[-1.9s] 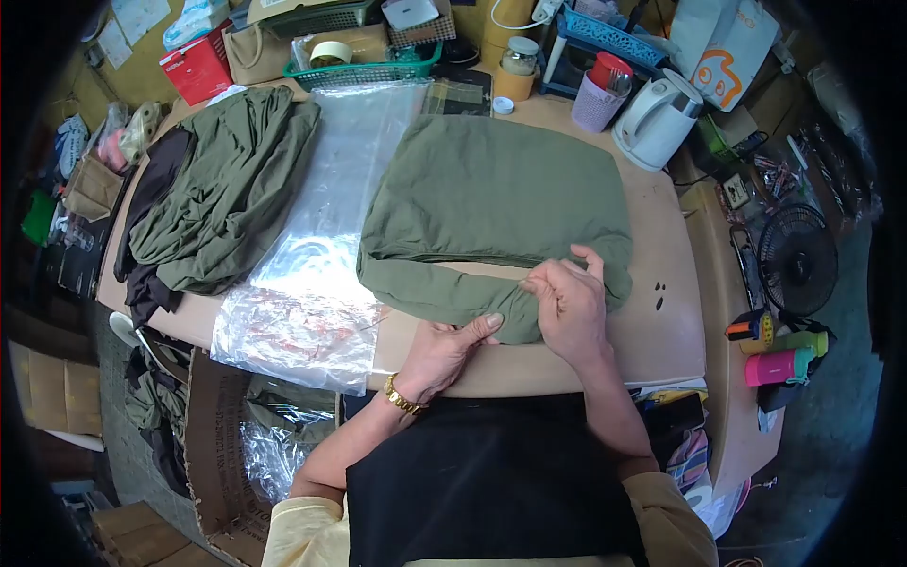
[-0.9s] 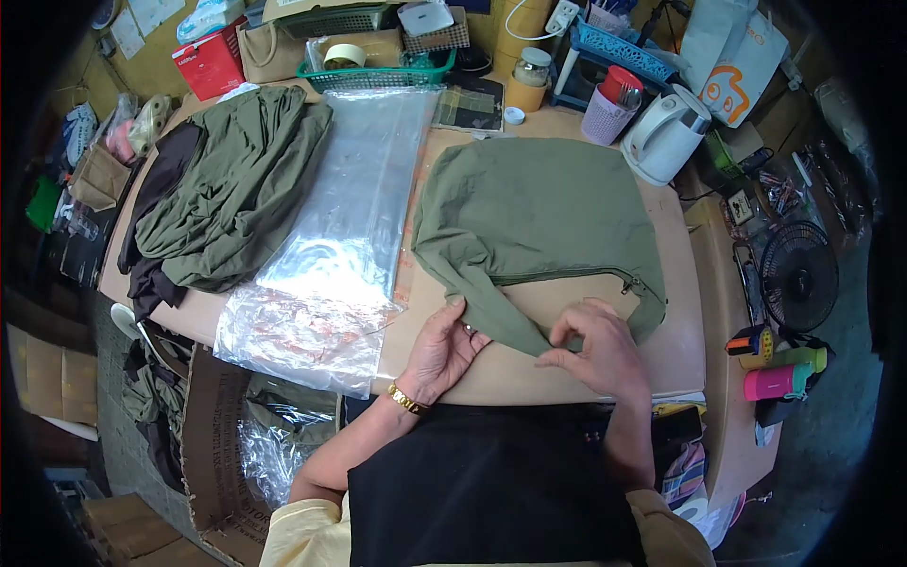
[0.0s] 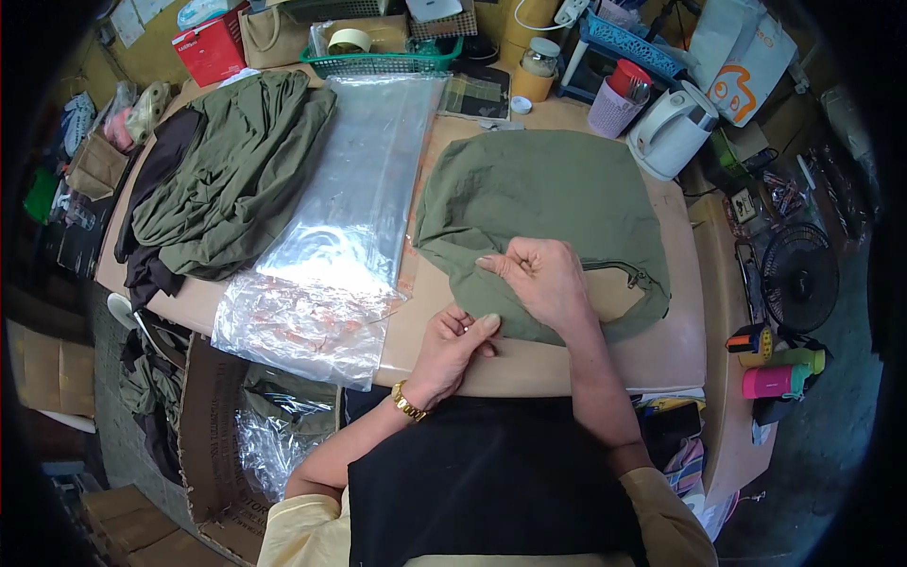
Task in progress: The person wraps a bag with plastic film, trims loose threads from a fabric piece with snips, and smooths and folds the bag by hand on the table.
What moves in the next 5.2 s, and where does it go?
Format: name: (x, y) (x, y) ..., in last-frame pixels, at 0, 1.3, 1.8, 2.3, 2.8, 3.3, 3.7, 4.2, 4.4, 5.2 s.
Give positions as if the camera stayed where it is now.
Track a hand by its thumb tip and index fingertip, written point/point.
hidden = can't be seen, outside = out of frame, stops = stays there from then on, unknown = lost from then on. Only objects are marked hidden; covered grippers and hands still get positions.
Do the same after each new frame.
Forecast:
olive green shoulder bag: (546, 215) (502, 264) (498, 244) (495, 227) (473, 227) (473, 227) (473, 227) (473, 227) (470, 227) (482, 238)
small white cloth: (497, 125) (497, 125) (497, 125) (497, 125) (529, 96) (472, 273) (473, 280) (488, 287) (491, 289) (503, 296)
left hand: (486, 309)/(491, 315) (404, 192)/(395, 169) (378, 132)/(382, 139) (478, 300)/(472, 241) (464, 309)/(466, 266) (457, 309)/(459, 278) (455, 308)/(453, 278) (455, 307)/(453, 278) (450, 299)/(451, 278) (451, 272)/(446, 268)
right hand: (485, 258)/(515, 272) (617, 195)/(618, 192) (631, 161)/(629, 164) (580, 148)/(577, 138) (532, 95)/(542, 101) (482, 284)/(480, 277) (484, 274)/(485, 277) (486, 274)/(484, 279) (473, 271)/(471, 276) (510, 293)/(508, 288)

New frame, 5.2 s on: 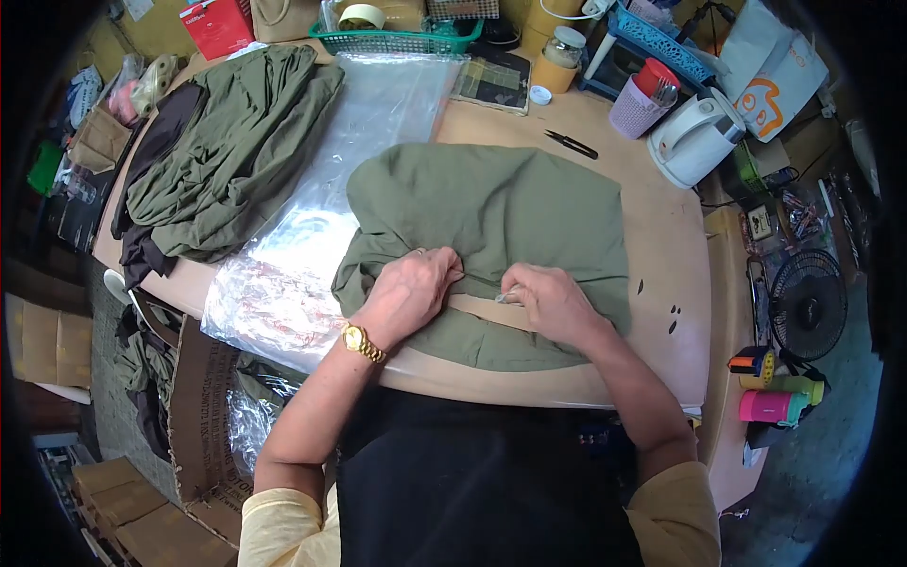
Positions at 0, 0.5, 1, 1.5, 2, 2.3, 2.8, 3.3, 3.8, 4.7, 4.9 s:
olive green shoulder bag: (489, 234) (488, 236) (489, 232) (487, 258) (491, 259) (488, 258) (543, 109) (516, 234) (507, 249) (544, 255) (526, 249)
small white cloth: (507, 298) (499, 298) (542, 219) (580, 144) (544, 105) stops
left hand: (454, 271)/(448, 266) (454, 268)/(445, 264) (451, 266)/(443, 265) (447, 335)/(448, 330) (374, 172)/(374, 170) (374, 158)/(376, 162) (359, 198)/(385, 176) (405, 259)/(395, 245) (384, 224)/(368, 243) (445, 351)/(438, 350) (442, 346)/(438, 350)
right hand: (515, 297)/(514, 293) (499, 291)/(499, 289) (484, 284)/(486, 285) (579, 142)/(578, 140) (613, 196)/(610, 181) (604, 183)/(601, 178) (709, 243)/(703, 227) (635, 289)/(642, 281) (631, 285)/(635, 279) (436, 292)/(454, 276) (460, 229)/(480, 231)

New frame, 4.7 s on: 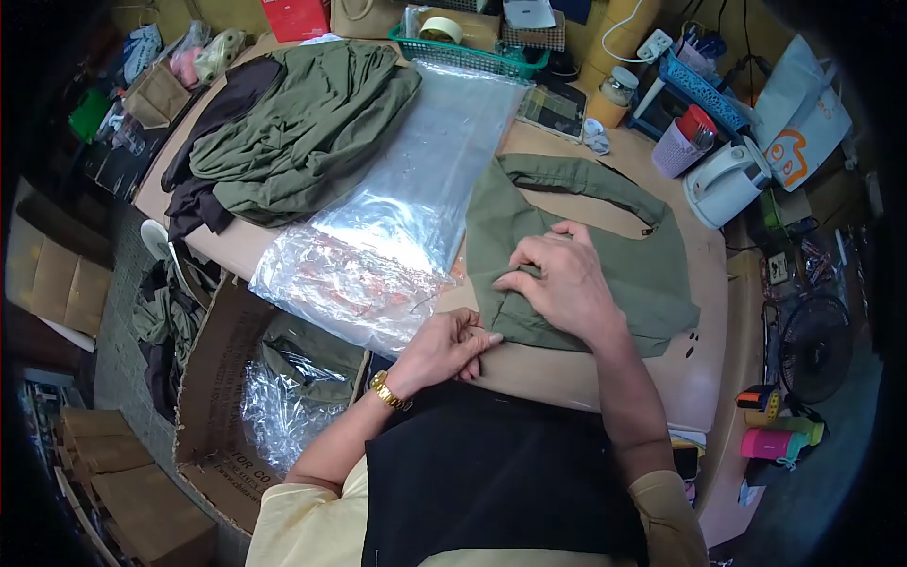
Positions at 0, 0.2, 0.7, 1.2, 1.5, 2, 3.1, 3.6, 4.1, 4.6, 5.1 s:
olive green shoulder bag: (588, 266) (574, 259) (581, 266) (578, 269) (588, 276) (573, 278) (553, 280) (548, 280) (547, 279) (527, 288) (570, 284)
left hand: (496, 335)/(487, 337) (493, 333)/(487, 337) (492, 304)/(480, 301) (491, 290)/(493, 232) (484, 297)/(502, 278) (463, 305)/(468, 307) (491, 303)/(490, 254) (463, 173)/(461, 158) (444, 182)/(441, 184) (582, 278)/(592, 224) (592, 368)/(612, 290)
right hand: (502, 277)/(520, 266) (535, 224)/(550, 229) (518, 231)/(530, 229) (605, 329)/(612, 289) (640, 347)/(654, 320) (644, 349)/(646, 355) (575, 339)/(598, 294) (647, 244)/(664, 235) (650, 260)/(659, 252) (647, 252)/(657, 246) (625, 360)/(655, 328)

